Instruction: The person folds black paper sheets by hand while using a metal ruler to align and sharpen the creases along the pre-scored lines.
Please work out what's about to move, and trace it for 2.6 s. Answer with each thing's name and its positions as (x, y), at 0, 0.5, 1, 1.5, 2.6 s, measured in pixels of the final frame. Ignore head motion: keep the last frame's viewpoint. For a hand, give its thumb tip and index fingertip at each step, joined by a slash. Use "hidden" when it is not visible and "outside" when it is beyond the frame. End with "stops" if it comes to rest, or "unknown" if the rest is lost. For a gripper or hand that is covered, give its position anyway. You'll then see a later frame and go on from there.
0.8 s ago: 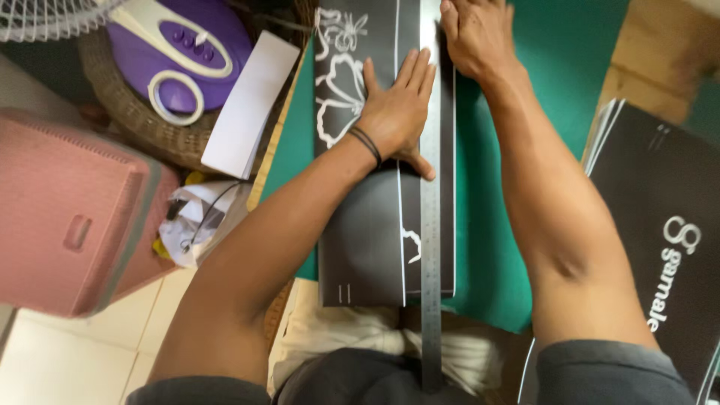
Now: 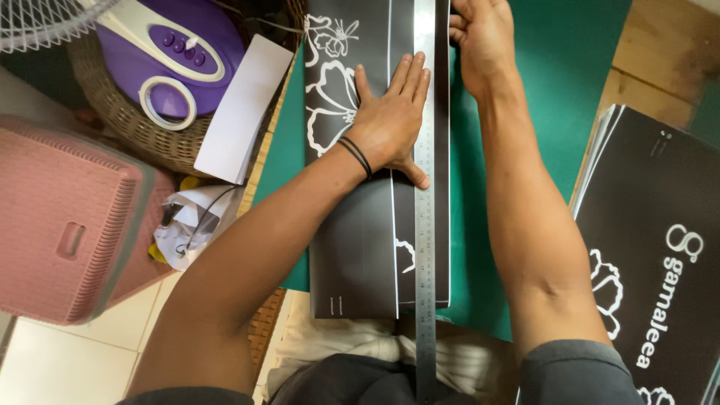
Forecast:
long metal ruler: (424, 194) (424, 196) (422, 200) (428, 197) (441, 198)
left hand: (419, 196)/(418, 70) (418, 198)/(419, 73) (416, 198)/(415, 73) (421, 197)/(420, 72) (442, 178)/(441, 72)
right hand: outside/(453, 4) outside (492, 10)/outside (526, 122)/(476, 82) (398, 375)/(408, 344)

